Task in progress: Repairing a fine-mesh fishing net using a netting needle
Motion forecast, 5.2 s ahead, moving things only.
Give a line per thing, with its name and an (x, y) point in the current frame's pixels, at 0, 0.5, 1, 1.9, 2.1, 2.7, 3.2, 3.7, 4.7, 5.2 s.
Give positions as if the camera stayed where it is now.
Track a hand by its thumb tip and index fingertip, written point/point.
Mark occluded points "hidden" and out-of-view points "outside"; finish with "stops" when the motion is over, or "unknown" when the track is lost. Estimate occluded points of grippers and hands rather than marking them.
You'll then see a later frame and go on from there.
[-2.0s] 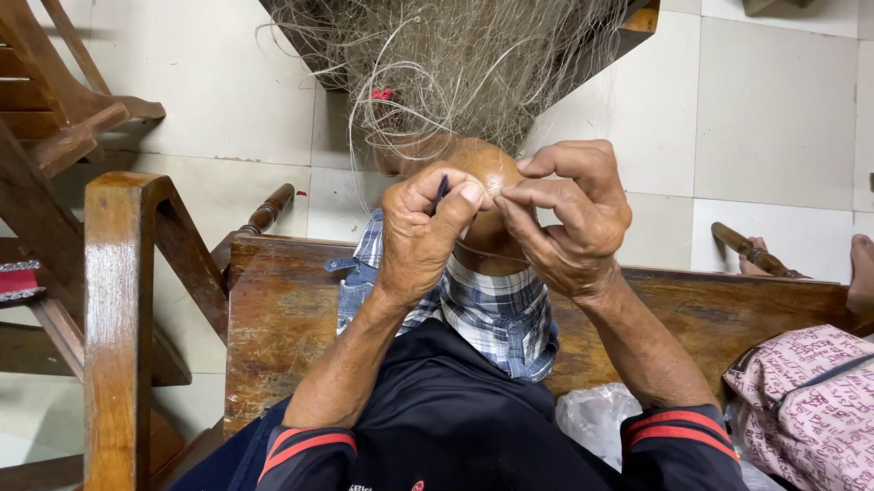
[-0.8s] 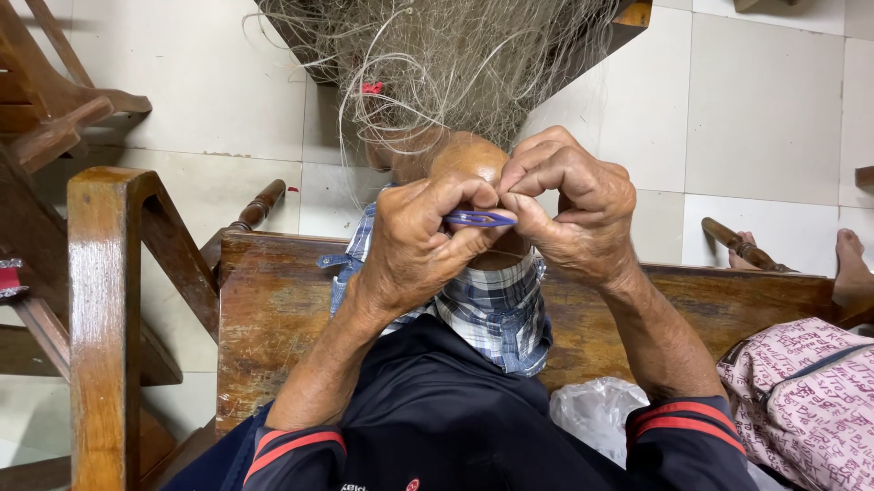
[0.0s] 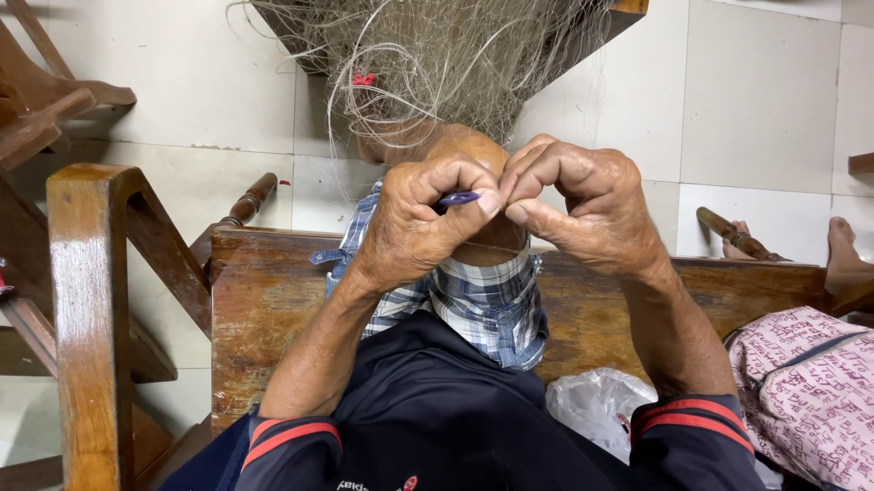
purple plastic netting needle: (456, 199) (457, 200) (455, 197) (472, 252) (473, 271) (407, 372) (408, 426) (387, 461) (340, 430) (332, 425)
left hand: (497, 200)/(487, 210) (494, 205)/(489, 221) (502, 204)/(490, 224) (507, 249)/(500, 260) (506, 255)/(504, 262) (459, 330)/(450, 313) (454, 341)/(451, 316) (438, 383)/(434, 360) (386, 379)/(388, 363) (378, 384)/(382, 369)
right hand: (508, 208)/(518, 206) (524, 200)/(516, 205) (518, 205)/(522, 190) (517, 237)/(519, 242) (509, 240)/(513, 243) (509, 198)/(515, 205) (511, 192)/(516, 197) (489, 195)/(496, 200) (477, 179)/(477, 183) (477, 177)/(478, 181)

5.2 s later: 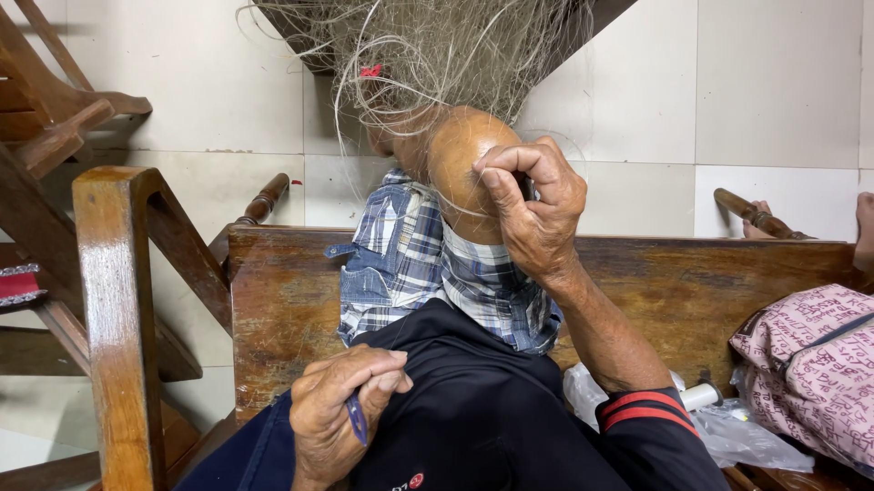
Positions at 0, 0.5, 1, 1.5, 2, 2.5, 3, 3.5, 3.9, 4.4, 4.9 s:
purple plastic netting needle: (355, 413) (317, 419) (325, 451) (367, 452) (405, 441) (403, 422) (439, 402) (454, 359) (438, 312) (436, 347) (526, 378)
left hand: (398, 373)/(401, 358) (360, 374)/(367, 359) (375, 414)/(389, 410) (422, 420)/(435, 401) (463, 414)/(479, 393) (471, 390)/(482, 369) (509, 364)/(521, 351) (530, 311)/(532, 289) (497, 266)/(503, 252) (495, 315)/(499, 302) (571, 345)/(588, 316)
right hand: (488, 165)/(489, 169) (493, 163)/(492, 168) (497, 163)/(498, 174) (508, 164)/(509, 162) (483, 220)/(523, 180) (511, 221)/(519, 205) (529, 215)/(528, 213) (534, 219)/(532, 216) (536, 206)/(534, 198) (526, 221)/(532, 193) (603, 280)/(629, 231)

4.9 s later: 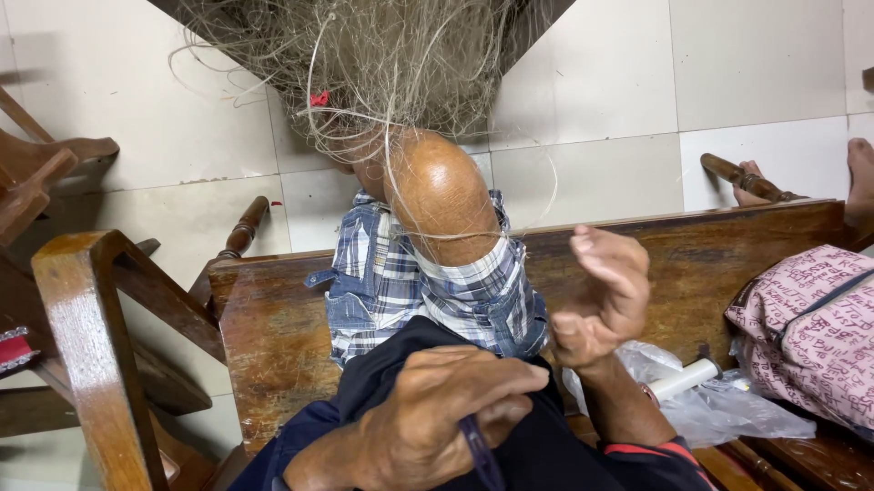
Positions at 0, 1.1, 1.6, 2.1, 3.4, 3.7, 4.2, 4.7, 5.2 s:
purple plastic netting needle: (478, 447) (687, 360) (723, 404) (619, 246) (492, 168) (495, 173) (496, 177) (488, 196) (482, 191)
left hand: (523, 403)/(536, 373) (523, 388)/(541, 319) (486, 252)/(522, 223) (466, 233)/(484, 222) (451, 216)/(467, 208) (441, 205)/(458, 197) (444, 199)/(458, 192) (449, 196)/(461, 184) (453, 197)/(465, 189)
right hand: (561, 314)/(584, 258) (664, 364)/(660, 348) (669, 401)/(670, 381) (617, 249)/(619, 235) (518, 121)/(496, 139) (517, 139)/(500, 150) (498, 185)/(493, 158) (467, 203)/(485, 163) (474, 198)/(454, 164)

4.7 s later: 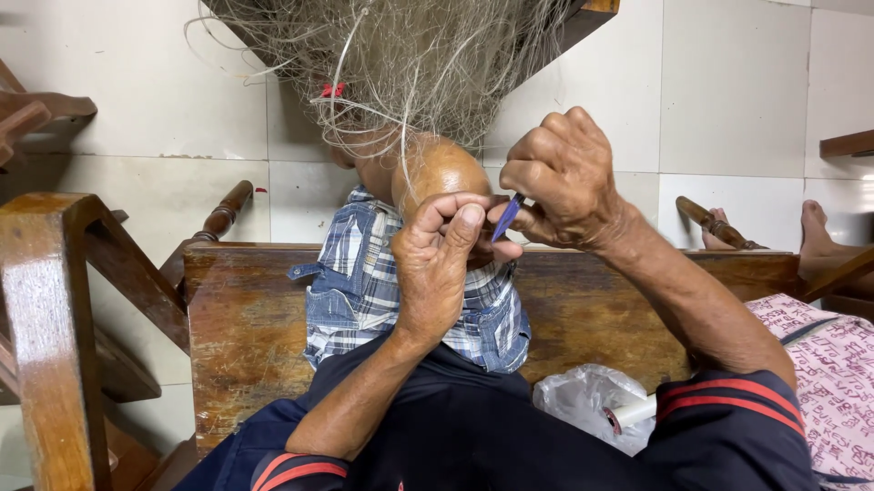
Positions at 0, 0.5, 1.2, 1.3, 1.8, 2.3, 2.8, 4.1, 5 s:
purple plastic netting needle: (509, 214) (511, 208) (672, 316) (702, 334) outside outside (870, 478) outside outside
left hand: (473, 209)/(484, 198) (475, 210)/(485, 204) (486, 217)/(499, 214) (488, 220)/(500, 221) (502, 229)/(499, 205) (504, 229)/(501, 191) (506, 242)/(501, 198) (505, 253)/(500, 232) (522, 220)/(530, 236)
right hand: (490, 218)/(509, 182) (504, 215)/(484, 178) (687, 352)/(643, 307) (712, 364)/(667, 329) outside/(776, 339) outside/(857, 428) outside/(755, 467) outside/(697, 483) outside

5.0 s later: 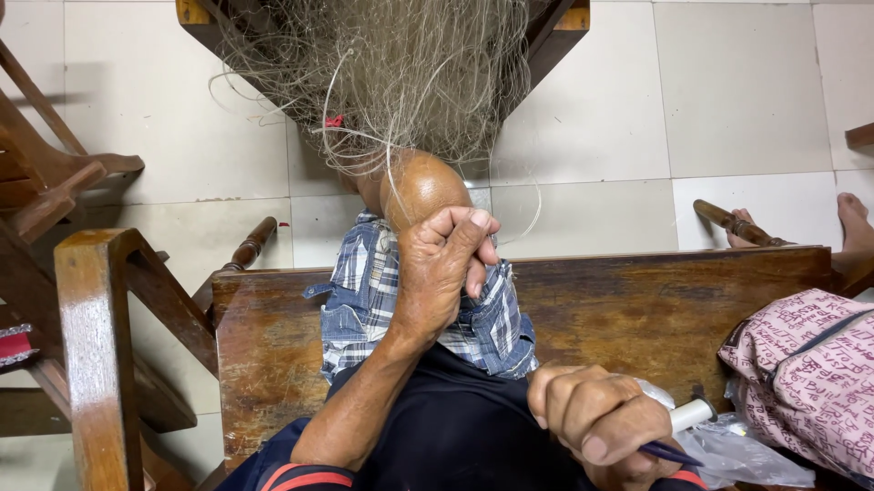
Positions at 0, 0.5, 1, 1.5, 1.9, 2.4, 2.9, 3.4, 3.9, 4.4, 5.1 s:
purple plastic netting needle: (665, 453) (672, 444) (692, 321) (584, 259) (516, 186) (510, 204) (511, 202) (551, 191) (610, 161) (507, 95) (414, 90)
left hand: (481, 214)/(493, 231) (477, 213)/(485, 227) (435, 207)/(435, 192) (435, 178)/(422, 133) (436, 202)/(383, 125) (432, 222)/(355, 111) (431, 224)/(353, 110) (430, 224)/(351, 109) (431, 225)/(353, 112) (430, 227)/(351, 116) (428, 226)/(351, 120)
right hand: (639, 463)/(588, 456) (645, 451)/(597, 445) (658, 342)/(641, 316) (555, 278)/(542, 261) (499, 201)/(489, 168) (491, 215)/(511, 153) (493, 217)/(509, 150) (545, 203)/(535, 158) (598, 175)/(601, 165) (512, 96)/(518, 91) (421, 63)/(441, 75)

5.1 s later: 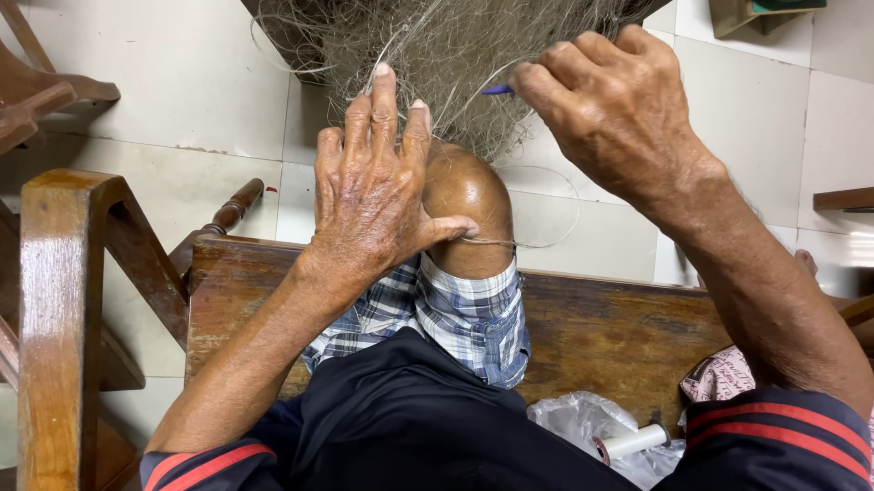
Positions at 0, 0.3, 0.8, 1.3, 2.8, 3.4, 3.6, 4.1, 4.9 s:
purple plastic netting needle: (501, 90) (486, 81) (509, 77) (509, 123) (503, 140) (518, 268) (551, 252) (535, 169) (521, 138)
right hand: (518, 62)/(536, 81) (503, 40)/(521, 70) (511, 63)/(521, 83) (529, 80)/(541, 100) (475, 184)/(476, 157) (520, 294)/(515, 284) (560, 255)/(566, 220) (536, 156)/(537, 137) (527, 149)/(520, 137)

